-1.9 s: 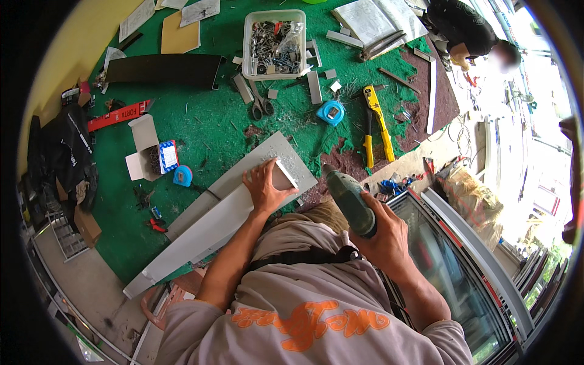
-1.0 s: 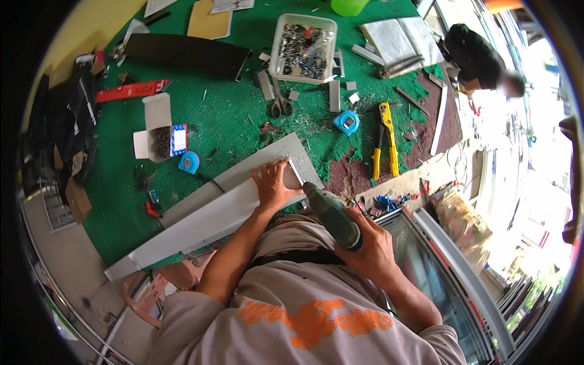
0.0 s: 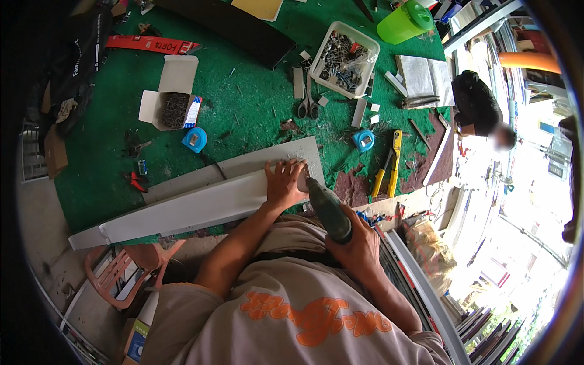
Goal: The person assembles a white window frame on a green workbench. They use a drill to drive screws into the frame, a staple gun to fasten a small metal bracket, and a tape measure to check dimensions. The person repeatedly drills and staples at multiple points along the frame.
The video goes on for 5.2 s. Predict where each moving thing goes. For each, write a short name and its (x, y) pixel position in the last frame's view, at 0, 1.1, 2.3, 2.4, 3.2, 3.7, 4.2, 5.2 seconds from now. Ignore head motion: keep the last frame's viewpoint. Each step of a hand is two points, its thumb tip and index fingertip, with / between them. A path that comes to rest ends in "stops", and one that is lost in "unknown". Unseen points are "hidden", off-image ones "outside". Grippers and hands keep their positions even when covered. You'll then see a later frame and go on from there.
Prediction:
left hand: (309, 192)/(304, 160) (306, 193)/(304, 161) (306, 190)/(304, 161) (305, 190)/(304, 161) (302, 187)/(303, 162) (290, 185)/(294, 162) (297, 186)/(300, 162) (306, 189)/(303, 162)
right hand: (329, 239)/(343, 206) (326, 244)/(338, 209) (322, 242)/(335, 205) (321, 242)/(334, 204) (316, 240)/(325, 205) (315, 237)/(316, 209) (320, 235)/(319, 208) (318, 243)/(321, 206)

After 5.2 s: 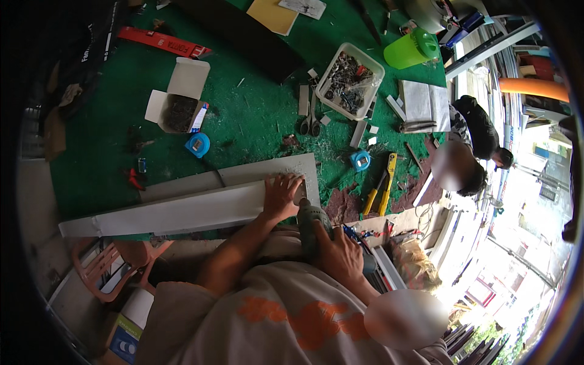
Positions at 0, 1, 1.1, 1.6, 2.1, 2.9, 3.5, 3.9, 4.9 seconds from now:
teal electric drill: (314, 228) (344, 175) stops
yellow hand rivet gun: (384, 183) (386, 180) (384, 180) (342, 229) (316, 228) (314, 229) (314, 228) (314, 222) (331, 234)
right hand: (310, 255)/(316, 221) (369, 188)/(383, 188) (370, 185)/(391, 183) (336, 229)/(340, 217) (315, 228)/(316, 216) (310, 234)/(319, 226) (309, 228)/(320, 216) (304, 222)/(312, 220) (317, 229)/(318, 231)

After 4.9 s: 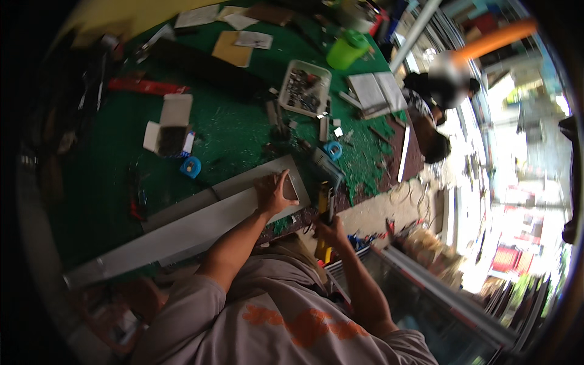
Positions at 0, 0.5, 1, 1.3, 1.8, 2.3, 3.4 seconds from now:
teal electric drill: (325, 165) (325, 165) (325, 165) (325, 165) (325, 165) (325, 165) (359, 178)
yellow hand rivet gun: (326, 217) (314, 206) (309, 206) (311, 204) (324, 196) (352, 178) (356, 158)
left hand: (297, 204)/(285, 171) (288, 205)/(276, 173) (290, 205)/(274, 173) (288, 206)/(272, 171) (290, 208)/(273, 172) (293, 207)/(280, 174) (291, 209)/(282, 174)
right hand: (312, 219)/(314, 223) (301, 202)/(298, 208) (294, 204)/(296, 211) (298, 203)/(297, 209) (312, 193)/(313, 199) (348, 186)/(358, 184) (368, 194)/(363, 182)

